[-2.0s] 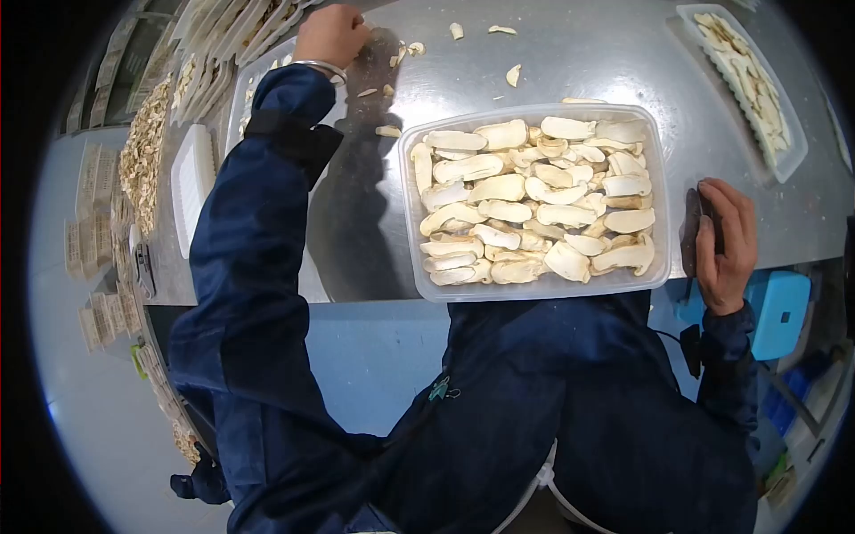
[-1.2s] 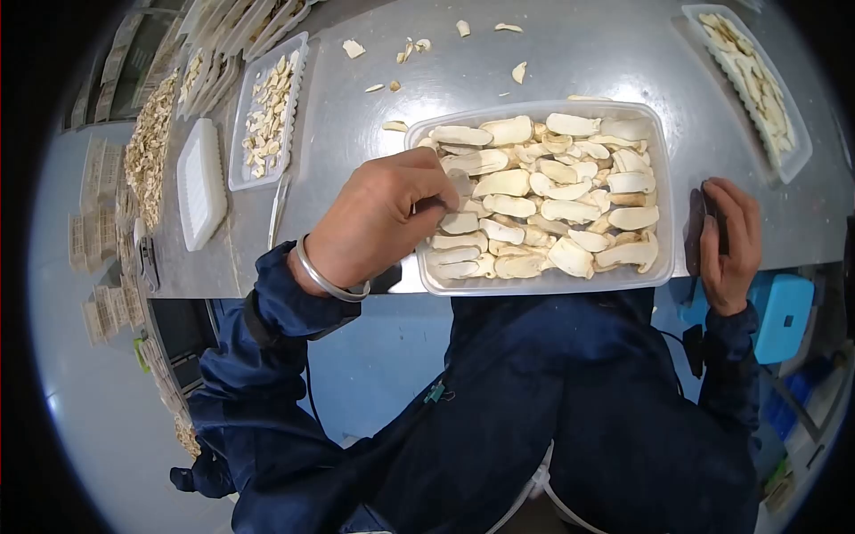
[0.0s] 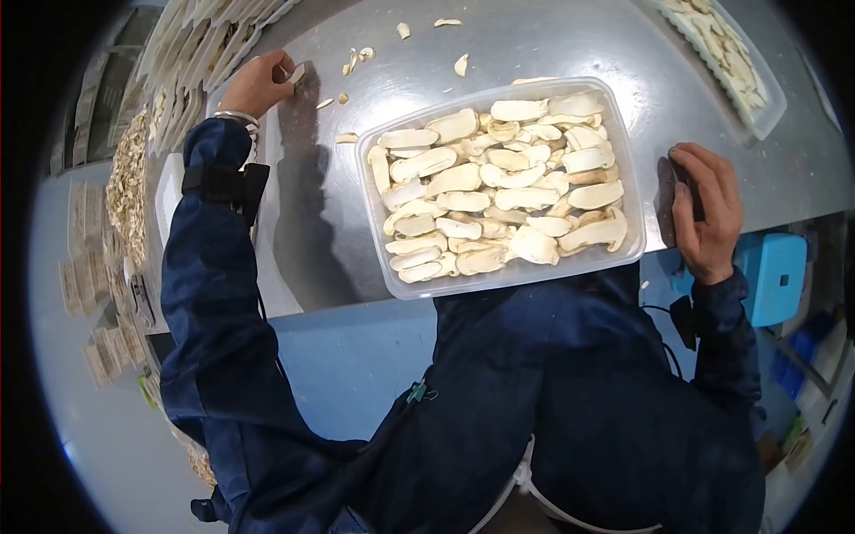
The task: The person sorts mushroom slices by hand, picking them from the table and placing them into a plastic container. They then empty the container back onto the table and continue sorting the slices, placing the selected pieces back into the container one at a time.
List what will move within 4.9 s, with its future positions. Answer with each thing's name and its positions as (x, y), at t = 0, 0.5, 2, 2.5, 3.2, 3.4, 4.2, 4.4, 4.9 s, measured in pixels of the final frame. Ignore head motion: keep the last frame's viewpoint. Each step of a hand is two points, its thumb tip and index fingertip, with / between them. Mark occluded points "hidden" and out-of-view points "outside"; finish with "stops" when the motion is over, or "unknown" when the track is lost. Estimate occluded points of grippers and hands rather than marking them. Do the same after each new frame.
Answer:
deep clear plastic container of mushroom slices: (500, 188) (500, 188) (500, 188) (500, 188) (500, 188) (500, 188) (504, 185) (553, 174) (661, 175)
broad broken mushroom slice: (298, 73) (300, 61) (360, 261) (348, 249) (370, 204) (372, 201) (606, 150) stops
left hand: (287, 85)/(285, 72) (294, 75)/(299, 55) (362, 273)/(370, 235) (349, 261)/(358, 226) (364, 210)/(359, 191) (371, 218)/(372, 206) (361, 225)/(353, 181) (402, 228)/(401, 176) (386, 183)/(318, 95)
right hand: (686, 188)/(682, 157) (687, 187)/(683, 156) (554, 257)/(495, 223) (544, 257)/(500, 219) (645, 205)/(613, 157) (645, 205)/(613, 157) (641, 164)/(633, 101) (685, 166)/(677, 103) (754, 188)/(756, 142)

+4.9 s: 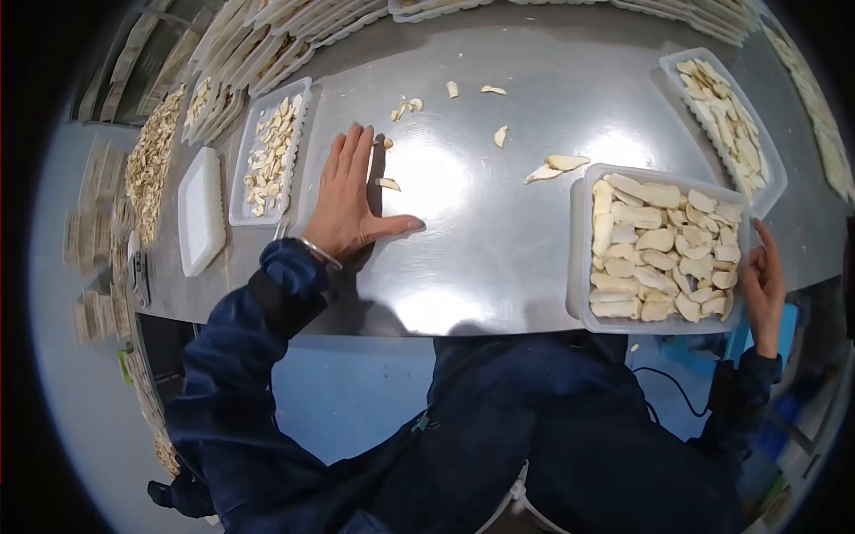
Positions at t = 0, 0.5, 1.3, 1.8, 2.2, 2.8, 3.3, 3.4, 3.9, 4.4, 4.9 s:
deep clear plastic container of mushroom slices: (664, 250) (676, 270) (659, 262) (650, 255) (647, 248) (565, 216) (577, 220) stops
long tapered mushroom slice: (566, 162) (566, 162) (566, 162) (566, 162) (536, 159) (459, 180) (582, 329) (591, 331) (607, 292) (581, 286) (586, 284)
bunch of small mushroom scraps: (405, 108) (516, 116) (549, 127) (444, 137) (433, 142) (414, 150) stops
left hand: (416, 229)/(366, 131) (525, 196)/(538, 92) (551, 121)/(562, 103) (454, 127)/(460, 113) (518, 157)/(533, 145) (424, 192)/(437, 170) (547, 343)/(563, 336) (550, 348)/(569, 340) (541, 313)/(552, 291) (538, 308)/(563, 290) (549, 311)/(578, 290)
right hand: (747, 266)/(756, 222) (755, 286)/(768, 245) (749, 279)/(761, 235) (744, 275)/(757, 230) (744, 278)/(755, 233) (689, 235)/(693, 189) (610, 330)/(602, 322) (614, 332)/(608, 328) (638, 303)/(638, 299) (617, 298)/(613, 288) (630, 316)/(617, 286)

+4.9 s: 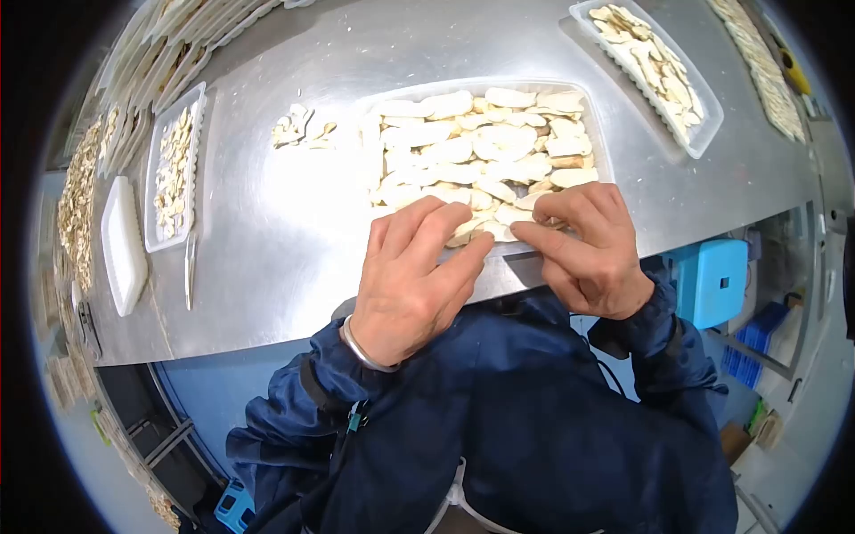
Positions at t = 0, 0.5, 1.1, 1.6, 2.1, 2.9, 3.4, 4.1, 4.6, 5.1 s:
bunch of small mushroom scraps: (301, 128) (301, 128) (304, 126) (303, 127) (298, 127) (267, 230) (270, 241) (284, 270) (263, 293) (191, 309)
left hand: (461, 268)/(486, 238) (232, 205)/(224, 170) (287, 138)/(286, 125) (280, 151)/(286, 130) (270, 127)/(265, 92) (268, 230)/(270, 214) (244, 228)/(243, 183) (310, 361)/(342, 372) (294, 337)/(326, 339) (274, 335)/(296, 333)
right hand: (557, 259)/(532, 227) (652, 184)/(638, 158) (655, 190)/(645, 169) (657, 192)/(648, 172) (655, 192)/(644, 169) (659, 192)/(650, 171) (521, 368)/(449, 355) (316, 326)/(270, 271) (282, 333)/(245, 296) (287, 390)/(256, 398)

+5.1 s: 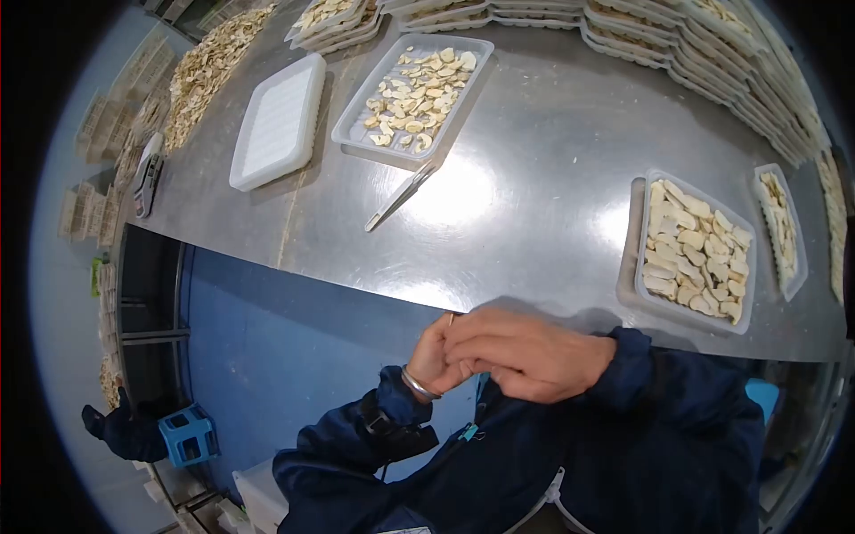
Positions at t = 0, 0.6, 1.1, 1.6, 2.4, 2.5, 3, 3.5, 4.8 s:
bunch of small mushroom scraps: (450, 229) (333, 151) (495, 42) (495, 42) hidden hidden hidden hidden hidden
pale mushroom slice piece: hidden hidden hidden (466, 61) (464, 58) (464, 56) (448, 68) (448, 68) hidden
narrow mushroom slice piece: hidden hidden hidden (448, 55) (436, 57) (435, 57) (429, 58) (427, 49) hidden
left hand: (449, 307)/(490, 315) (287, 142)/(326, 119) (450, 56)/(447, 43) (402, 54)/(403, 59) (458, 58)/(458, 47) (468, 64)/(466, 52) (434, 55)/(417, 54) (428, 40)/(425, 41) (640, 256)/(633, 212)
right hand: (504, 368)/(456, 364) (735, 333)/(720, 288) (777, 339)/(783, 318) (764, 334)/(770, 313) (765, 335)/(770, 313) (764, 335)/(770, 313) (764, 334)/(770, 312) (764, 334)/(769, 312) (805, 284)/(801, 289)

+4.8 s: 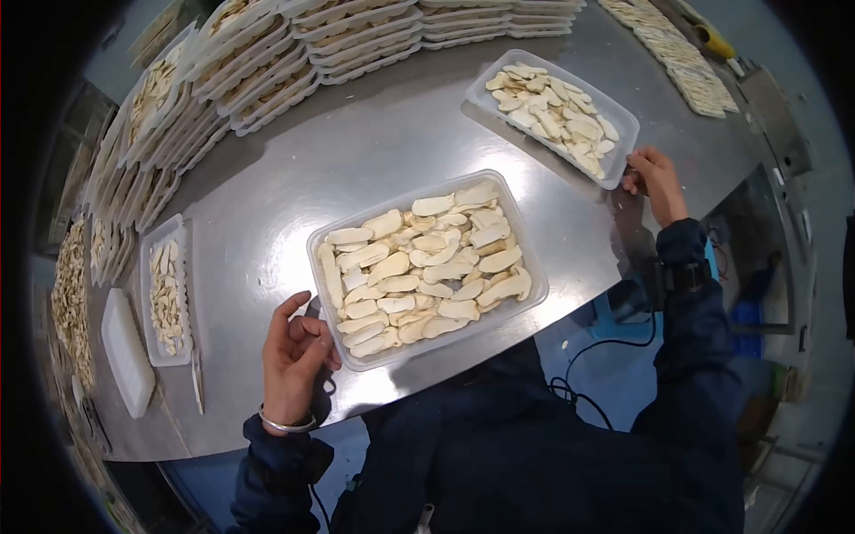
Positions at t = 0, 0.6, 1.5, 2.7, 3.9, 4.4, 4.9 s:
deep clear plastic container of mushroom slices: (425, 267) (417, 263) (296, 236) stops
shallow ribbed plastic tray: (553, 116) (558, 109) (585, 43) (127, 349) stops
heap of mushroom slices: (553, 115) (555, 107) (478, 130) (478, 130) (488, 133) (470, 140) (474, 137)
oval mushroom slice: hidden hidden hidden hidden hidden (482, 193) (489, 230)
left hand: (326, 337)/(309, 295) (323, 323)/(304, 279) (211, 328)/(198, 287) (133, 350)/(127, 351) (495, 243)/(474, 192) (423, 215)/(415, 175) (446, 241)/(452, 188)
right hand: (630, 152)/(628, 160) (625, 155)/(618, 153) (670, 123)/(669, 98) (544, 130)/(523, 95) (555, 125)/(528, 110) (529, 165)/(492, 146) (555, 135)/(517, 112)

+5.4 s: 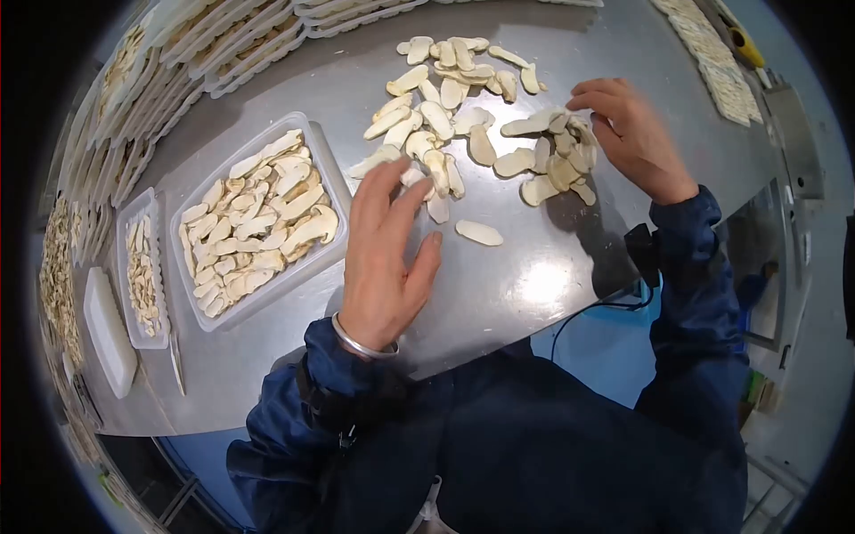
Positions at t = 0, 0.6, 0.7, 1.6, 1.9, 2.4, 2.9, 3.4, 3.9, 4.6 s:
slender mushroom slice: hidden hidden hidden hidden hidden (427, 121) (428, 120) (411, 251) (405, 262) (398, 261)
slender mushroom slice: hidden hidden hidden hidden hidden hidden hidden hidden (417, 118) (408, 249)
left hand: (427, 237)/(429, 193) (446, 251)/(456, 222) (431, 240)/(437, 220) (437, 237)/(460, 242) (441, 239)/(462, 245) (423, 222)/(451, 232) (422, 218)/(452, 234) (427, 219)/(464, 233) (422, 214)/(452, 238) (406, 204)/(442, 232)
right hand: (596, 125)/(572, 106) (536, 136)/(521, 118) (551, 124)/(545, 115) (529, 119)/(528, 112) (440, 123)/(460, 105) (492, 105)/(494, 100) (445, 117)/(454, 102) (416, 132)/(383, 124) (432, 117)/(431, 108) (414, 103)/(405, 94)

